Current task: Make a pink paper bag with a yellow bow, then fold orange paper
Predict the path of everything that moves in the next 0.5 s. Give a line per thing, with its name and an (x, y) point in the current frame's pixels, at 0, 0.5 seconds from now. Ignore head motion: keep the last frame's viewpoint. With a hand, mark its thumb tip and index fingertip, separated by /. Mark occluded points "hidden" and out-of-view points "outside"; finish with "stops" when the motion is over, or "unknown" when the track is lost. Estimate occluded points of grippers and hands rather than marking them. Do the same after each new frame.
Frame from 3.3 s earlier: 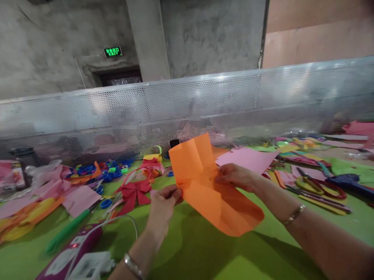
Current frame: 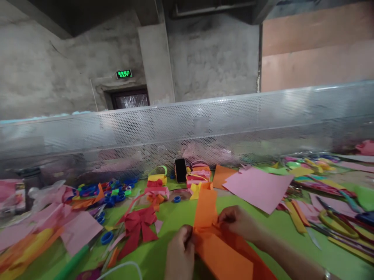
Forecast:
right hand: (223, 228)/(220, 228) (227, 238)/(225, 237)

